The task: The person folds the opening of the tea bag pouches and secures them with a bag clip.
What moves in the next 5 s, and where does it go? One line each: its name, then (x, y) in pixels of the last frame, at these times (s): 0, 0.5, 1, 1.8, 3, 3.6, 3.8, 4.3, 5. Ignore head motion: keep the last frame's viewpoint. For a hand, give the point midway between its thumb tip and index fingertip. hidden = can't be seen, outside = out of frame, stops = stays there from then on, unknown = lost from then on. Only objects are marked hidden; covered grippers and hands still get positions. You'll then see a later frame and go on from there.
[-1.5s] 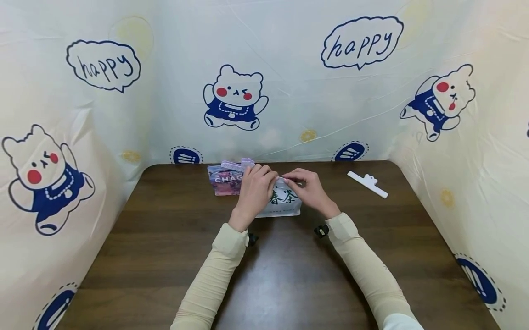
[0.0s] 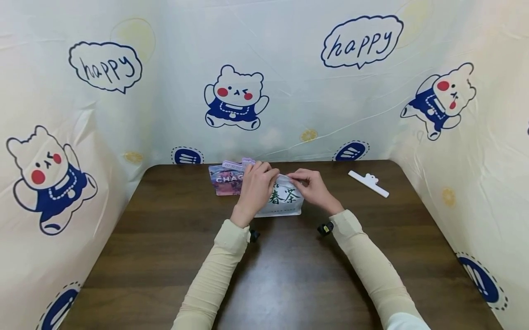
right hand: (281, 179) (283, 180) (286, 182) (291, 182) (273, 180) (272, 180) (272, 180) (274, 178) (280, 178)

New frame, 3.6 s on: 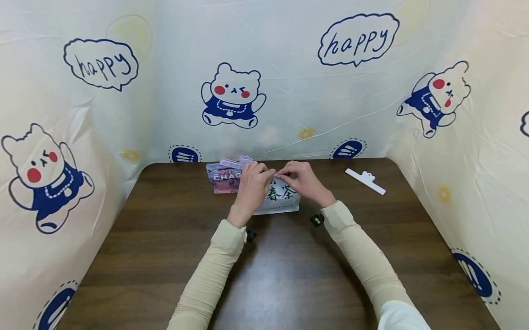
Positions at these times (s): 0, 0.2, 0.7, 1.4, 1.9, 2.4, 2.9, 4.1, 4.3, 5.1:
right hand: (269, 178) (269, 178) (271, 176) (277, 175) (281, 177) (285, 178) (286, 179) (267, 176) (268, 175) (274, 175)

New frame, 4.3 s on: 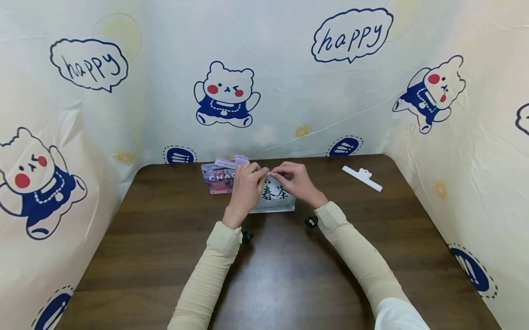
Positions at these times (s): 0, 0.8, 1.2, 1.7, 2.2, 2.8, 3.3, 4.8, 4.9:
right hand: (263, 175) (269, 175) (274, 176) (276, 177) (279, 178) (280, 179) (282, 179) (315, 166) (321, 165)

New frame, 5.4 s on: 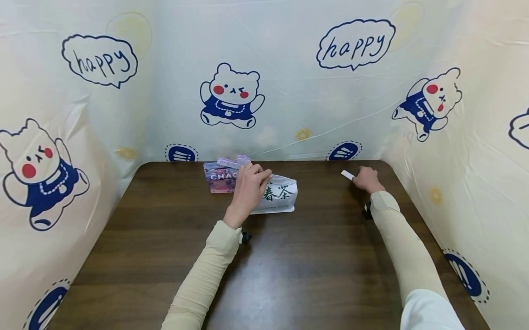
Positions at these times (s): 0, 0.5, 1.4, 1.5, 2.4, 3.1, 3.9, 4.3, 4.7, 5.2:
white bag clip: (360, 182) (360, 181) (344, 182) (341, 181) (315, 174) (302, 178) (298, 176) (300, 176) (299, 178) (295, 179)
right hand: (350, 176) (353, 180) (337, 178) (334, 177) (311, 175) (299, 175) (296, 175) (299, 174) (298, 176) (293, 178)

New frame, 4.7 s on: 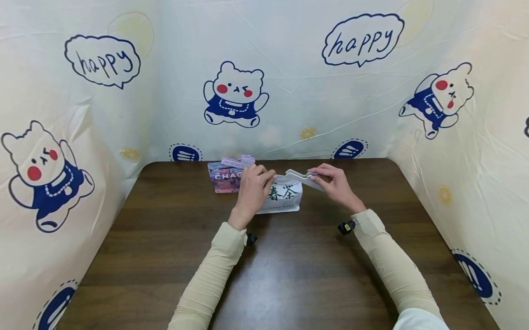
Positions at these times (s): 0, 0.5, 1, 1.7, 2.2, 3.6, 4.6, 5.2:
white bag clip: (305, 179) (301, 179) (295, 179) (294, 177) (289, 176) (287, 174) stops
left hand: (269, 175) (269, 175) (270, 174) (266, 171) (266, 172) (261, 168) stops
right hand: (303, 176) (298, 178) (293, 176) (292, 176) (286, 174) (285, 172) stops

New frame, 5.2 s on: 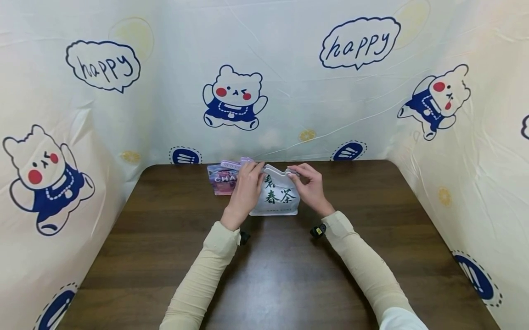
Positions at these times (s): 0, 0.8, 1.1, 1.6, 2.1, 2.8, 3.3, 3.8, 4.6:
white tea pouch with green characters: (274, 192) (273, 194) (272, 194) (272, 194) (273, 195) (272, 195) (282, 192) (295, 179) (294, 175)
white bag clip: (283, 173) (280, 174) (279, 173) (279, 174) (281, 176) (277, 177) (290, 171) (301, 159) (300, 157)
left hand: (258, 168) (256, 168) (255, 168) (257, 169) (260, 173) (258, 175) (271, 169) (285, 156) (285, 154)
right hand: (281, 172) (278, 171) (276, 170) (278, 170) (271, 176) (265, 180) (278, 174) (291, 161) (290, 158)

